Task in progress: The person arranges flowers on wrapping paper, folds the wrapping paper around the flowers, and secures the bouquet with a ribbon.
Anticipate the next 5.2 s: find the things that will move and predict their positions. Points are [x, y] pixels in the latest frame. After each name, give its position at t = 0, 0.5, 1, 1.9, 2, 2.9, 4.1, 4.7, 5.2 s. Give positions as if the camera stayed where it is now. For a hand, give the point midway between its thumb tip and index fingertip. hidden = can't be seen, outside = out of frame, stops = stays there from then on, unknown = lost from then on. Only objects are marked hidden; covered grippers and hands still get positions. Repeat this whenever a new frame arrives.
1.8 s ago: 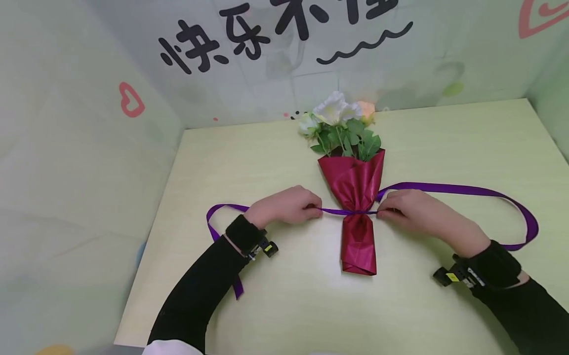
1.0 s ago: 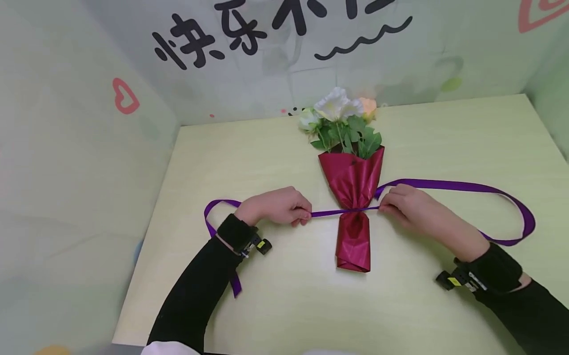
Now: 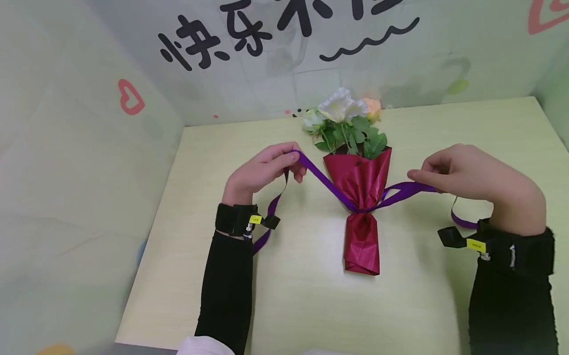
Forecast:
purple satin ribbon: [361, 210] [362, 210] [362, 210] [359, 206] [360, 206] [358, 195] [343, 196] [346, 183] [352, 209]
left hand: [297, 162] [305, 129] [326, 143] [342, 168] [347, 171] [320, 159] [300, 148] [372, 226] [346, 178]
right hand: [410, 186] [421, 183] [437, 160] [354, 161] [354, 163] [371, 164] [378, 158] [374, 157] [361, 171]

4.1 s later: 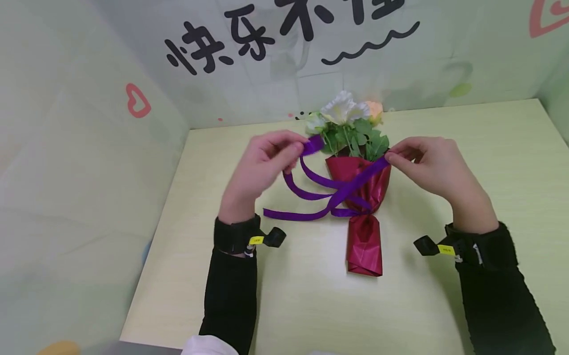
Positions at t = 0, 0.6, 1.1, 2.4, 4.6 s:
purple satin ribbon: [345, 196] [348, 185] [354, 210] [359, 207] [361, 208]
left hand: [302, 149] [374, 226] [348, 179] [333, 171] [356, 181]
right hand: [380, 159] [375, 159] [363, 172] [448, 153] [393, 213]

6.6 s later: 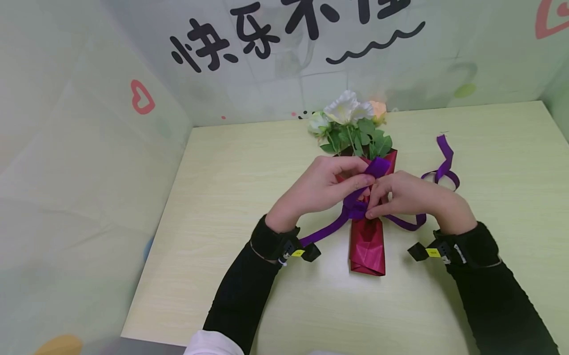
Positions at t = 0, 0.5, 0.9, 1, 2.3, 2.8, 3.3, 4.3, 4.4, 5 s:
left hand: [364, 181] [364, 181] [364, 181] [364, 181] [364, 183] [364, 183] [363, 182] [339, 184] [339, 186] [315, 189]
right hand: [363, 216] [359, 207] [362, 208] [365, 206] [362, 196] [367, 197] [373, 190] [382, 183] [382, 182] [408, 184]

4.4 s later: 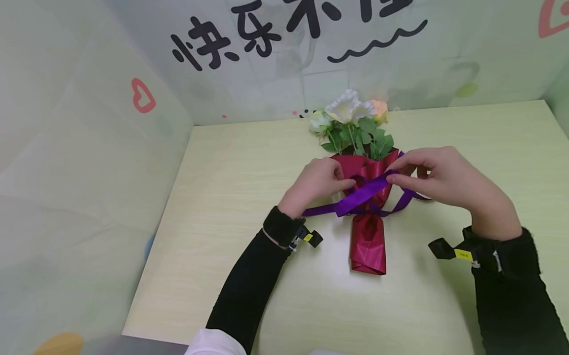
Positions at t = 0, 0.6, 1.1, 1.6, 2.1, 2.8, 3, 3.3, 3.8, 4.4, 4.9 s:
purple satin ribbon: [364, 198] [366, 203] [366, 207] [360, 210] [361, 208] [363, 211] stops
left hand: [340, 185] [316, 188] [295, 197] [292, 203] [285, 203] [263, 208] [261, 209] [261, 209] [280, 210] [270, 215] [266, 214]
right hand: [384, 181] [410, 183] [437, 202] [444, 208] [450, 211] [466, 222] [467, 223] [468, 223] [460, 215] [465, 219] [467, 220]

